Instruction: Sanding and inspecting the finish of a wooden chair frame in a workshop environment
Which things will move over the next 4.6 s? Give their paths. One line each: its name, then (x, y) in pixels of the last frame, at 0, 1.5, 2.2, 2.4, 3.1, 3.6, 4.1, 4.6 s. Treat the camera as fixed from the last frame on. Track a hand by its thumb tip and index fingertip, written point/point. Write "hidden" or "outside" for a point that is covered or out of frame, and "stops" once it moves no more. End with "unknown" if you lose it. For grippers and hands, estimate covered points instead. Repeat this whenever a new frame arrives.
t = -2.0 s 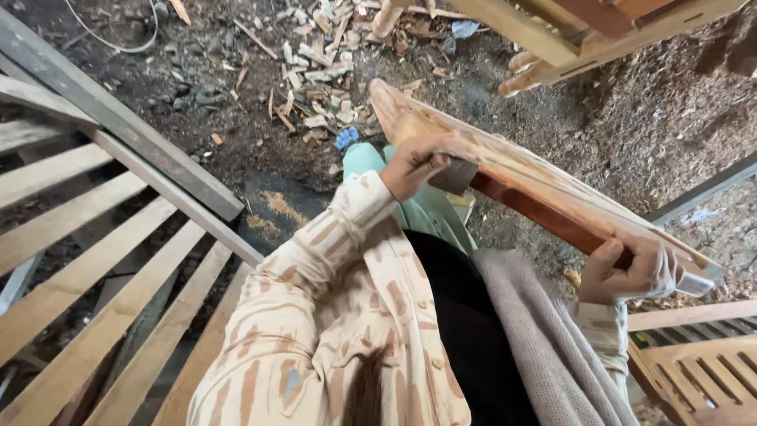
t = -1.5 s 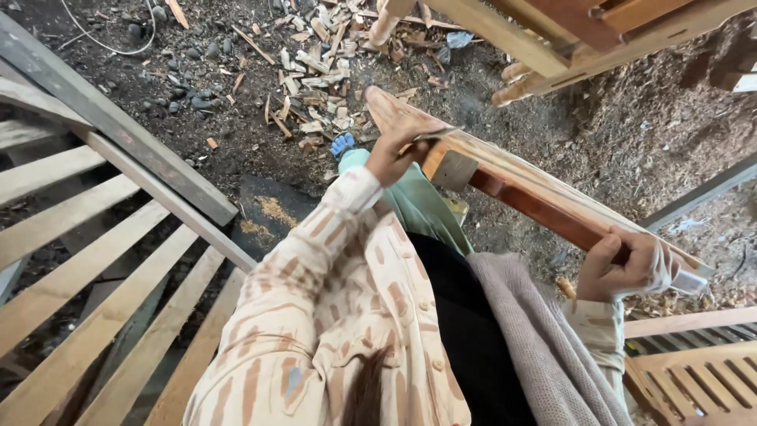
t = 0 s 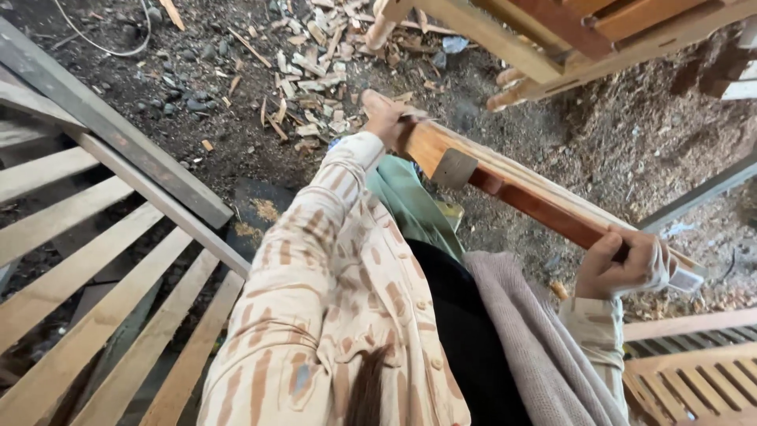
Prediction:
wooden slatted frame: (532, 199) (540, 198) (539, 198) (536, 193) (545, 194) (538, 190) (541, 192) (539, 180)
dark sandpaper piece: (405, 121) (463, 148) (469, 148) (424, 140) (435, 137) (436, 140) (428, 134) (405, 127)
left hand: (417, 128)/(422, 128) (450, 159)/(456, 141) (458, 162)/(467, 143) (422, 146)/(426, 132) (439, 150)/(423, 129) (438, 144)/(433, 130) (433, 141)/(424, 129) (402, 142)/(393, 121)
right hand: (620, 235)/(613, 239) (652, 214)/(638, 227) (657, 209)/(643, 226) (655, 210)/(643, 222) (632, 198)/(647, 197) (623, 200)/(649, 194) (625, 202)/(652, 196) (631, 193)/(659, 185)

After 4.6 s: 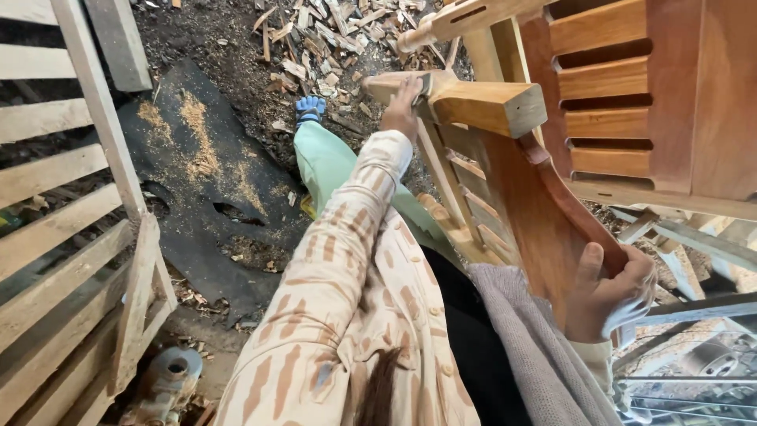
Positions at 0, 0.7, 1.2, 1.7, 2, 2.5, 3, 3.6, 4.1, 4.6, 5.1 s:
dark sandpaper piece: (422, 90) (438, 78) (402, 69) (429, 69) (418, 75) (434, 38) (431, 78) (419, 71) (421, 65) (428, 60) (417, 66)
left hand: (410, 103)/(417, 76) (429, 97)/(445, 82) (402, 106)/(434, 76) (409, 91)/(445, 75) (387, 94)/(431, 84) (411, 58)/(444, 34) (429, 92)/(430, 74) (437, 77)/(416, 65) (439, 74)/(424, 57) (448, 63)/(425, 47) (436, 77)/(432, 61)
right hand: (600, 245)/(619, 252) (603, 235)/(621, 244) (591, 239)/(613, 248) (587, 239)/(601, 252) (597, 237)/(594, 254) (609, 241)/(602, 257) (605, 245)/(599, 260) (615, 248)/(600, 261) (602, 254)/(589, 266) (592, 263)/(580, 269) (598, 256)/(582, 269)

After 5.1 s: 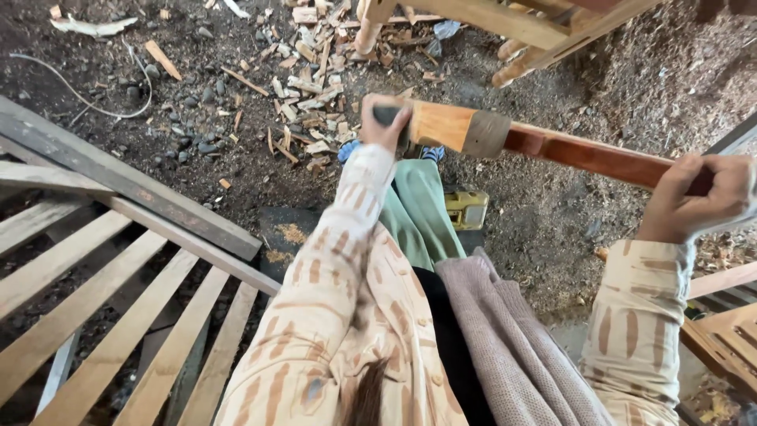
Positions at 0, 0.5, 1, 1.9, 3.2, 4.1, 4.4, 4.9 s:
wooden slatted frame: (582, 154) (583, 149) (581, 148) (584, 150) (578, 153) (609, 176) (601, 175) (612, 171)
dark sandpaper piece: (390, 118) (397, 113) (424, 113) (415, 115) (419, 114) (442, 141) (420, 110) (425, 106)
left hand: (410, 110)/(396, 103) (401, 111)/(388, 99) (427, 128)/(421, 104) (419, 113)/(416, 101) (420, 119)/(418, 111) (452, 144)/(452, 103) (417, 115)/(422, 118) (425, 113)/(430, 107)
right hand: (699, 152)/(691, 169) (707, 150)/(700, 165) (715, 144)/(700, 163) (720, 151)/(704, 169) (720, 147)/(703, 171) (688, 155)/(673, 175) (691, 144)/(671, 167) (699, 139)/(685, 160)

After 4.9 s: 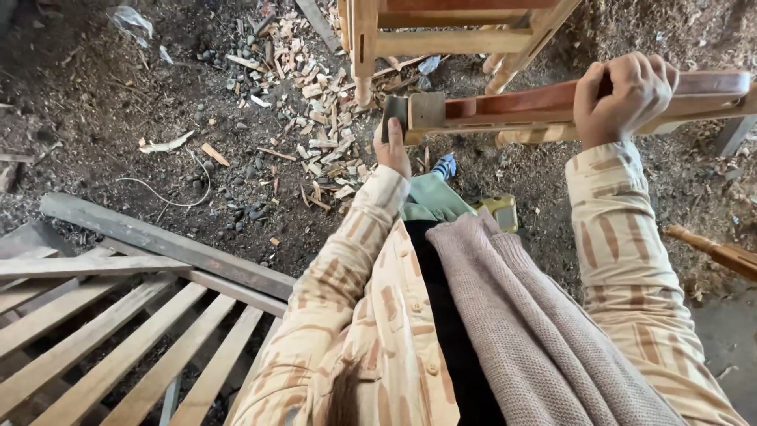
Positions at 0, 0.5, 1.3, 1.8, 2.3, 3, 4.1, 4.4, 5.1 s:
wooden slatted frame: (550, 115) (560, 110) hidden hidden hidden (507, 127) (516, 116) (517, 125) (509, 143)
dark sandpaper piece: (394, 116) (424, 99) (406, 90) (412, 107) (422, 108) (416, 144) (430, 146) (406, 149) (423, 156)
left hand: (392, 119)/(401, 117) (426, 106)/(426, 81) (407, 100)/(405, 83) (413, 112)/(426, 90) (412, 121)/(432, 98) (416, 151)/(428, 151) (422, 144)/(437, 148) (406, 145)/(421, 146) (426, 166)/(433, 162)

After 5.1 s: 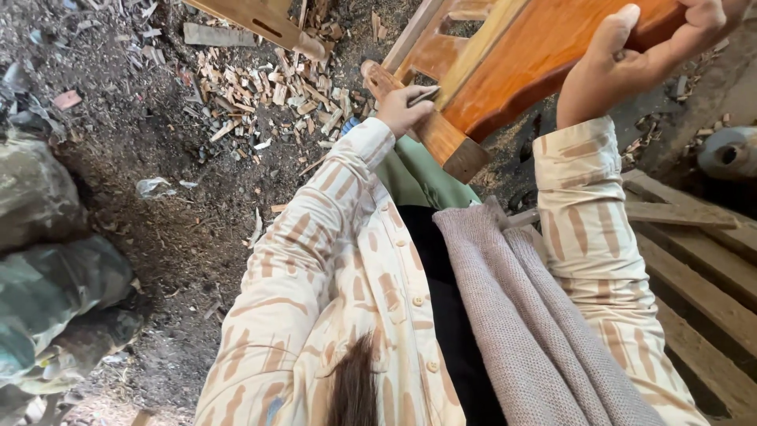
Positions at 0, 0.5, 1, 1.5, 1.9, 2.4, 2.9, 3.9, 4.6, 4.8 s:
wooden slatted frame: (503, 59) (509, 62) (505, 66) (502, 61) (499, 57) (539, 1) outside (562, 4) (516, 54) (516, 54)
dark sandpaper piece: (423, 96) (430, 109) (425, 107) (434, 92) (422, 92) (386, 97) (431, 98) (460, 26) (449, 49) (454, 48)
left hand: (435, 104)/(438, 88) (445, 114)/(437, 97) (447, 107)/(433, 92) (445, 109)/(439, 83) (443, 109)/(429, 87) (370, 87)/(365, 92) (422, 110)/(413, 115) (426, 130)/(411, 133) (428, 137)/(421, 130) (427, 139)/(422, 129)
right hand: (637, 19)/outside (649, 19)/(683, 1) (639, 24)/(710, 8) (641, 13)/(719, 7) (638, 10)/outside (595, 5)/(612, 2) (588, 44)/outside (452, 52)/(460, 30) (457, 68)/(441, 52) (459, 56)/(451, 43)

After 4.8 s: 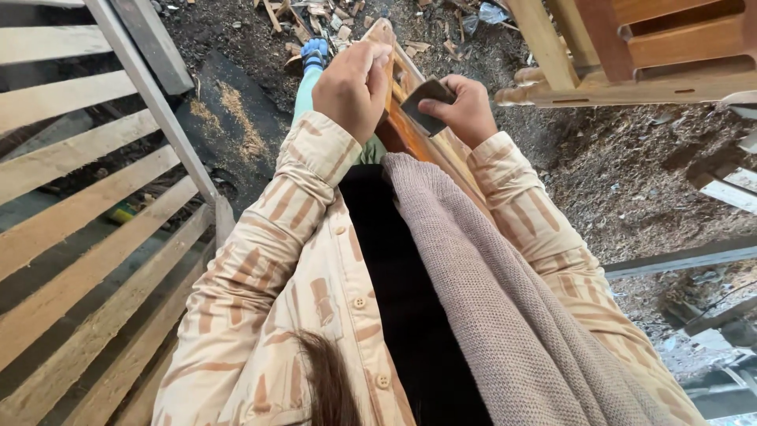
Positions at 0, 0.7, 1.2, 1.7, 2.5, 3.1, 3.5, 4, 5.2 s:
wooden slatted frame: (440, 151) (412, 136) (410, 136) (415, 130) (436, 132) (426, 121) (422, 125) stops
dark sandpaper piece: (428, 104) (414, 89) (415, 85) (449, 59) (492, 31) (419, 84) (421, 91) (423, 94) (419, 81)
right hand: (420, 108)/(433, 102) (397, 96)/(406, 94) (396, 93)/(401, 88) (427, 57)/(426, 62) (463, 24)/(472, 25) (401, 85)/(411, 86) (399, 90)/(411, 88) (396, 104)/(408, 94) (389, 91)/(405, 88)

